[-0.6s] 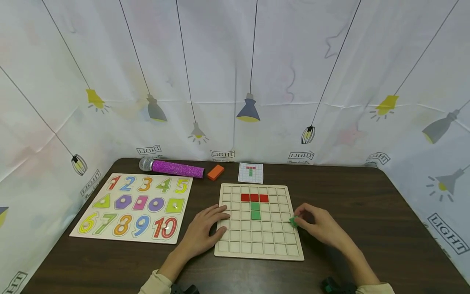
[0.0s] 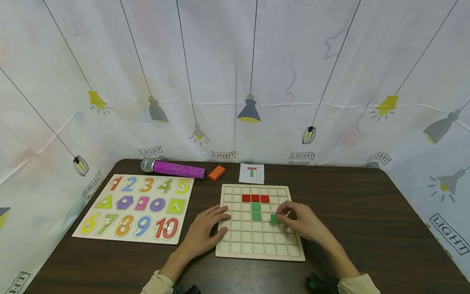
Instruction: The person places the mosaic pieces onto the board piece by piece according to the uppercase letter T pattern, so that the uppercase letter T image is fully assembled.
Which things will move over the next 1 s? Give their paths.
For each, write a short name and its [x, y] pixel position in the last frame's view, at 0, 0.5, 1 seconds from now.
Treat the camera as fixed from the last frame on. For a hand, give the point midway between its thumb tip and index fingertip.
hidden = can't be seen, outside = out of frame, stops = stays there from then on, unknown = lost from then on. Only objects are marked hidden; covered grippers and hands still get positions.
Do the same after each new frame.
green square mosaic tile: [275, 219] [261, 222] [258, 225]
right hand: [283, 214] [270, 218] [267, 220]

